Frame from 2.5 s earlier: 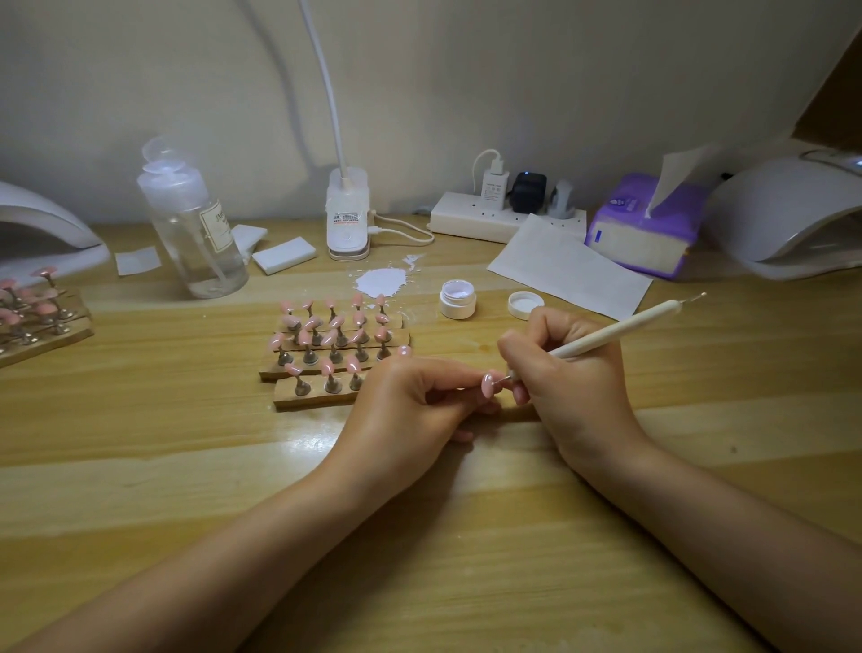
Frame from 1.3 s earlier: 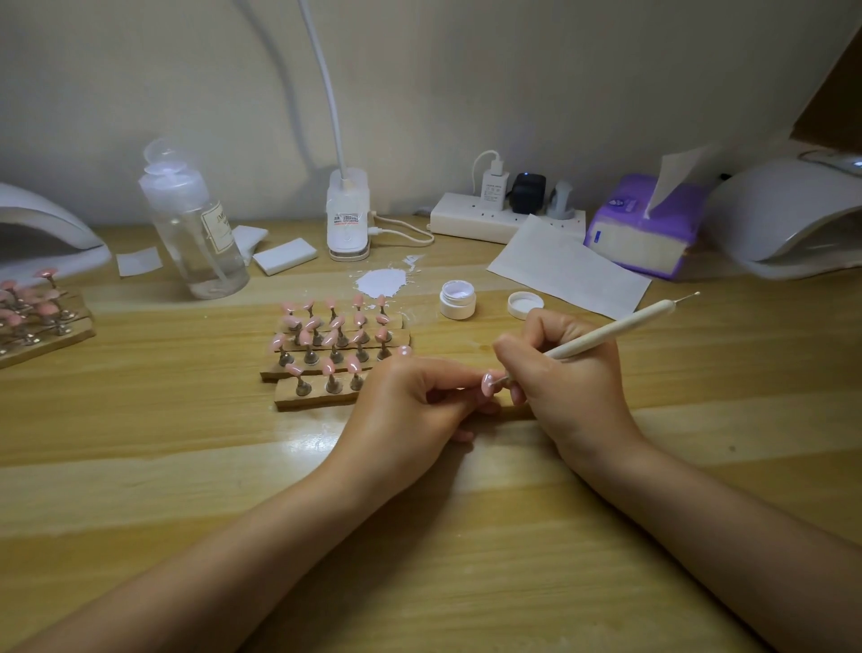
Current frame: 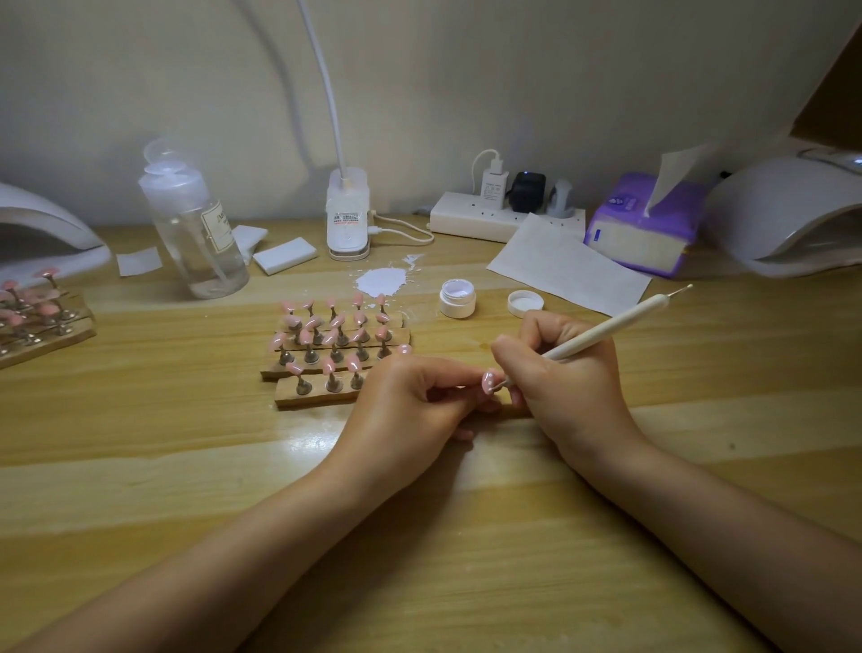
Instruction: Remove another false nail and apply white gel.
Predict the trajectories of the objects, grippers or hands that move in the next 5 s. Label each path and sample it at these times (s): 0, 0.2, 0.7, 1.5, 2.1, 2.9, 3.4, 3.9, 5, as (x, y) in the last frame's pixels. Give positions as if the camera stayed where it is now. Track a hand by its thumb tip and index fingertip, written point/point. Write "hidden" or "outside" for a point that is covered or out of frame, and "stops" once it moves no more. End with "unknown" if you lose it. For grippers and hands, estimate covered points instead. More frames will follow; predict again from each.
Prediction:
white dotting tool: (594, 334) (594, 335) (594, 336) (594, 335) (593, 334) (596, 334) (594, 334) (594, 335) (568, 390)
pink false nail on metal holder: (489, 382) (489, 382) (489, 382) (488, 382) (488, 382) (488, 382) (488, 381) (488, 381) (467, 354)
left hand: (497, 385)/(526, 383) (495, 385)/(524, 383) (495, 386)/(527, 384) (497, 386)/(527, 384) (499, 385)/(526, 383) (498, 385)/(528, 380) (496, 386)/(527, 380) (497, 385)/(526, 384) (482, 364)/(501, 352)
right hand: (488, 347)/(525, 375) (487, 347)/(521, 376) (487, 345)/(522, 374) (487, 347)/(524, 375) (486, 348)/(522, 374) (490, 344)/(527, 372) (488, 346)/(521, 373) (489, 347)/(521, 374) (457, 368)/(489, 330)

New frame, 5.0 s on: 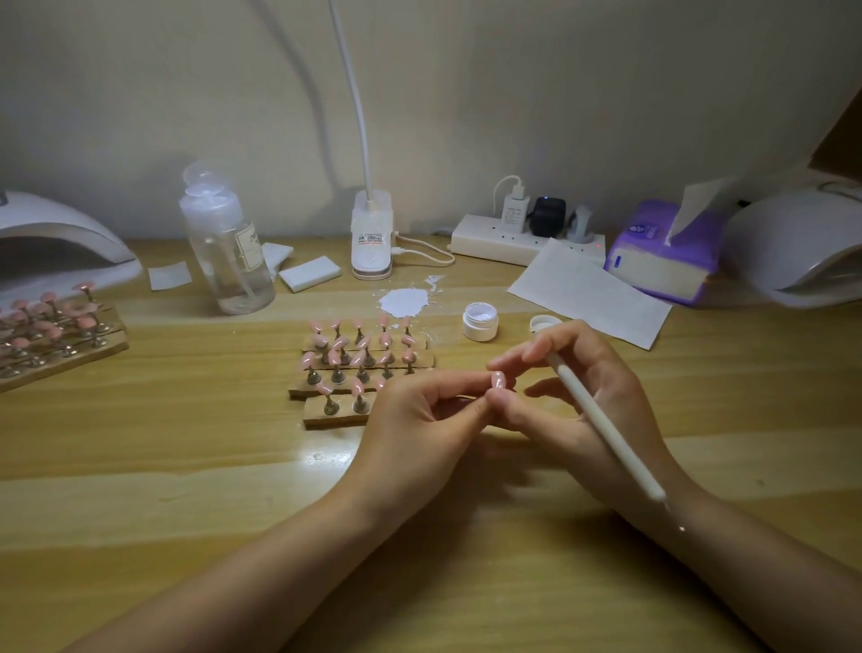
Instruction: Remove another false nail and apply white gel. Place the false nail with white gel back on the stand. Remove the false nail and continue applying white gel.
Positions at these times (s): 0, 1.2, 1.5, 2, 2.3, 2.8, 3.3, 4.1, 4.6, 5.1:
white dotting tool: (601, 423) (489, 395) (484, 405) (479, 407) (508, 390) (521, 388) (522, 385) (643, 320) (604, 276) (536, 277)
pink false nail on metal holder: (498, 382) (406, 358) (403, 376) (406, 381) stops
pink false nail on metal holder: (381, 388) (381, 388) (381, 388) (383, 384) hidden hidden hidden (545, 405) (537, 410) (536, 413)
left hand: (515, 394)/(534, 382) (383, 403)/(381, 353) (395, 402)/(394, 354) (403, 392)/(396, 363) (397, 387)/(397, 366) (393, 377)/(398, 372) (395, 377)/(389, 371) (566, 420)/(564, 415) (547, 425)/(562, 427) (535, 416)/(551, 426)
right hand: (488, 396)/(522, 360) (394, 371)/(427, 342) (388, 386)/(419, 362) (390, 394)/(411, 363) (415, 367)/(449, 343) (465, 329)/(450, 359) (467, 329)/(451, 376) (598, 237)/(543, 269) (528, 236)/(537, 273) (484, 254)/(511, 302)

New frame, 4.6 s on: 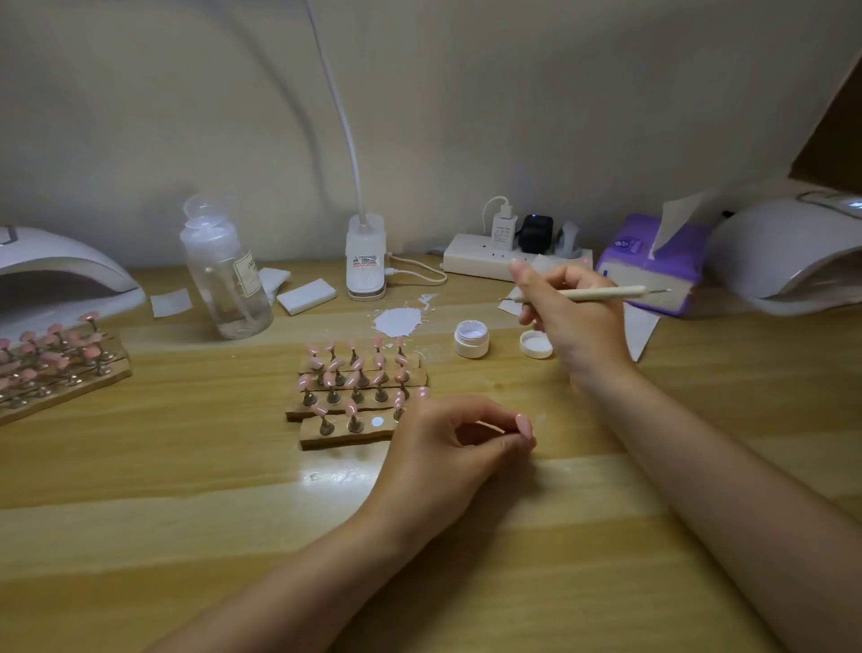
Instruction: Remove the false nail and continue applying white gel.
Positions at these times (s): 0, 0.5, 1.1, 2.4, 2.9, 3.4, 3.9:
white dotting tool: (585, 294) (521, 295) (514, 298) (614, 377) stops
left hand: (533, 439)/(546, 441) (523, 431)/(536, 441) (513, 433)/(529, 444) (507, 424)/(516, 431) stops
right hand: (511, 257)/(521, 292) (471, 274)/(498, 320) (466, 282)/(490, 324) (516, 374)/(552, 394) stops

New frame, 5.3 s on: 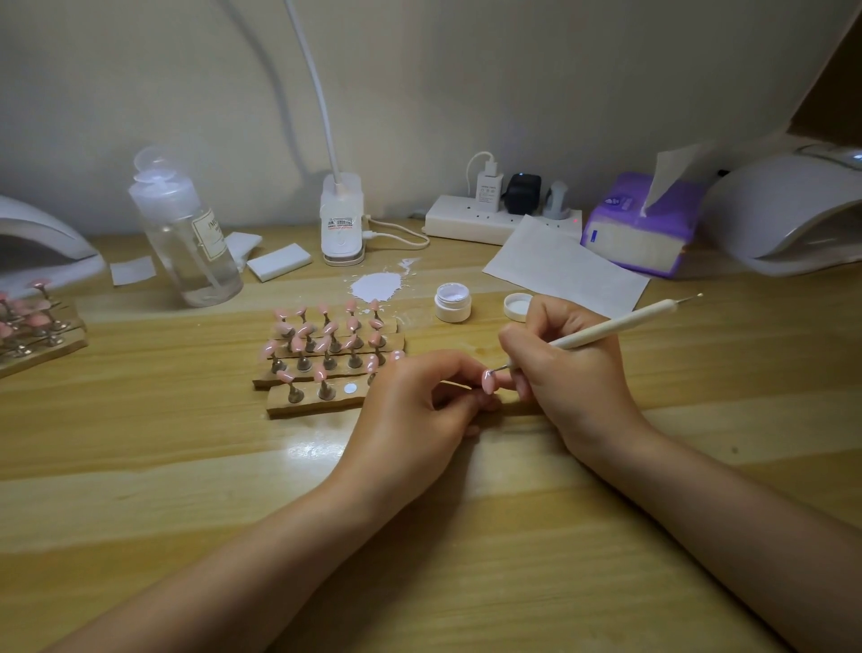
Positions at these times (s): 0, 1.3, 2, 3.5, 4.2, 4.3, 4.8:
white dotting tool: (597, 331) (596, 331) (600, 331) (500, 254) (512, 254) (542, 247) (613, 313)
right hand: (494, 335)/(530, 352) (495, 332)/(533, 351) (502, 329)/(538, 350) (456, 254)/(474, 281) (461, 237)/(483, 271) (476, 217)/(501, 259) (511, 277)/(513, 320)

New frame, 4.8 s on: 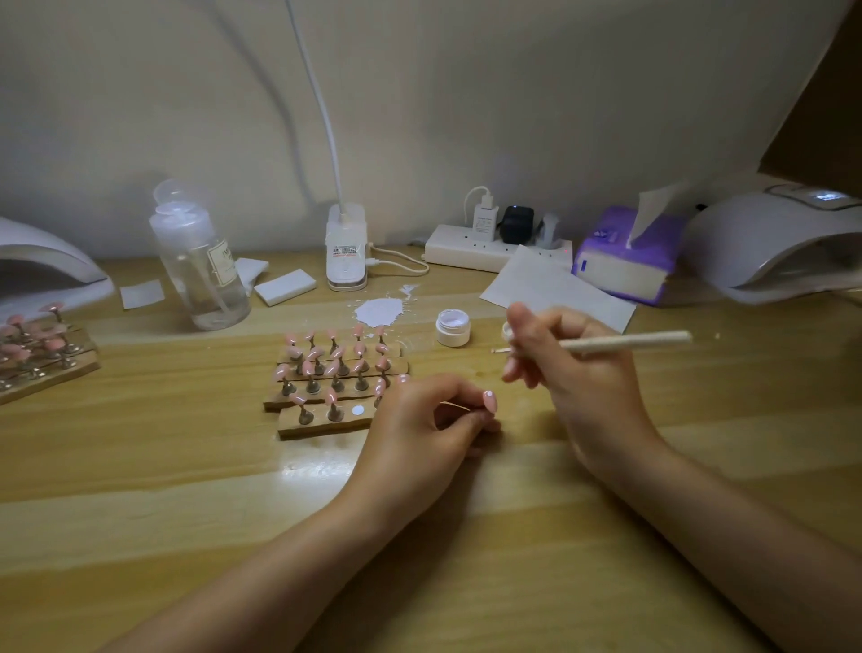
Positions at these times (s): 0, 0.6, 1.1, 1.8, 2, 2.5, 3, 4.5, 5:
white dotting tool: (603, 343) (592, 358) (586, 357) (586, 358) (587, 358) (587, 359) (586, 359) (620, 356) (622, 330)
right hand: (512, 310)/(513, 348) (484, 363)/(524, 385) (481, 366)/(521, 387) (481, 369)/(519, 388) (483, 370)/(521, 389) (484, 373)/(521, 390) (483, 371)/(519, 388) (519, 312)/(544, 363) (525, 269)/(528, 313)

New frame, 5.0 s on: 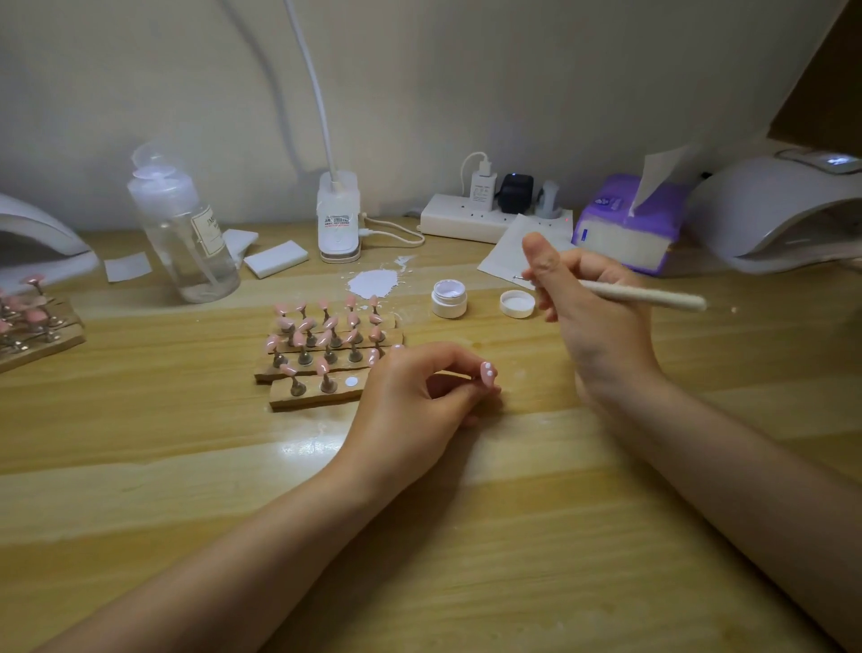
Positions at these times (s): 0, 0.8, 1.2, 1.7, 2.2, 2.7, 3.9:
white dotting tool: (625, 294) (502, 256) (499, 256) (528, 253) (606, 323) (592, 331) (587, 330)
right hand: (524, 231)/(527, 278) (434, 250)/(477, 276) (432, 250)/(473, 276) (456, 217)/(474, 254) (507, 279)/(523, 341) (495, 333)/(533, 354) (489, 340)/(534, 361)

